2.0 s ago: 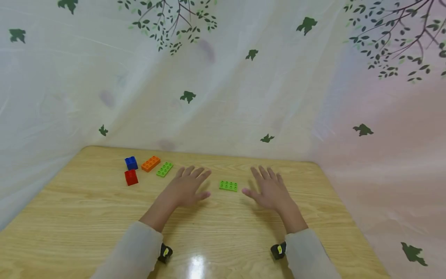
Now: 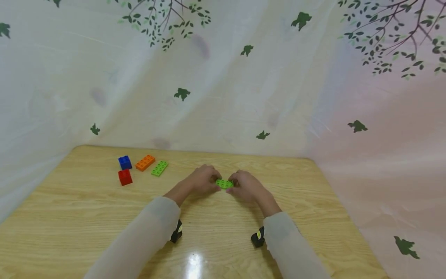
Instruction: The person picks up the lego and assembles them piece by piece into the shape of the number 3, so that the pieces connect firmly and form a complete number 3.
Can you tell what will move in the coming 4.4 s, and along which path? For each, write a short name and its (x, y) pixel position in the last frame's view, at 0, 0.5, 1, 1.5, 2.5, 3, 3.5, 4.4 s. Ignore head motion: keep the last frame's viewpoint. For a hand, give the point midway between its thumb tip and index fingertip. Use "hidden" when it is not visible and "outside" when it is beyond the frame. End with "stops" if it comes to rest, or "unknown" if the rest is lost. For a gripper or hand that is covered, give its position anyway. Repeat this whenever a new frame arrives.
lime green flat lego plate: (224, 184) (221, 187) (215, 189) (209, 193) (206, 208) stops
left hand: (222, 185) (218, 187) (211, 189) (205, 193) (201, 210) (202, 210) (194, 204) (143, 183)
right hand: (228, 187) (225, 189) (221, 191) (215, 195) (213, 209) stops

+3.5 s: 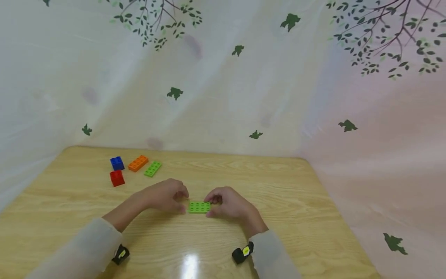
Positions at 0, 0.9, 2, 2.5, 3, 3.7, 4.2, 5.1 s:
red square lego brick: (117, 178) (117, 178) (117, 178) (116, 179) (116, 179) (126, 173) (147, 173) (186, 184)
left hand: (187, 204) (135, 183) (116, 174) (118, 177) (117, 179) (127, 172) (148, 173) (187, 183)

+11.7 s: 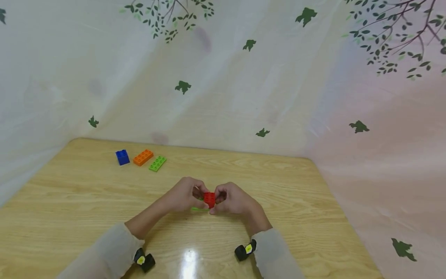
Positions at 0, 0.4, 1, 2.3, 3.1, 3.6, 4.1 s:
left hand: (209, 203) (208, 203) (209, 202) (181, 170) (147, 155) (144, 156) (147, 159)

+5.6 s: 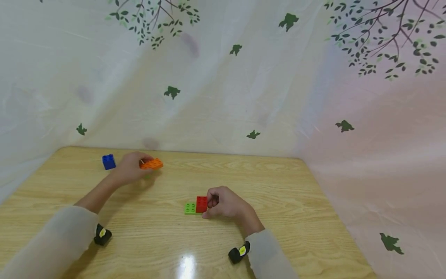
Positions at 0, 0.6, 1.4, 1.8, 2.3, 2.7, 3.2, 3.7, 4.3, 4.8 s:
orange long lego brick: (151, 164) (169, 172) (184, 186) (189, 192) (193, 195) (194, 197) (196, 198) stops
left hand: (154, 166) (172, 173) (187, 187) (193, 194) (196, 197) (198, 199) stops

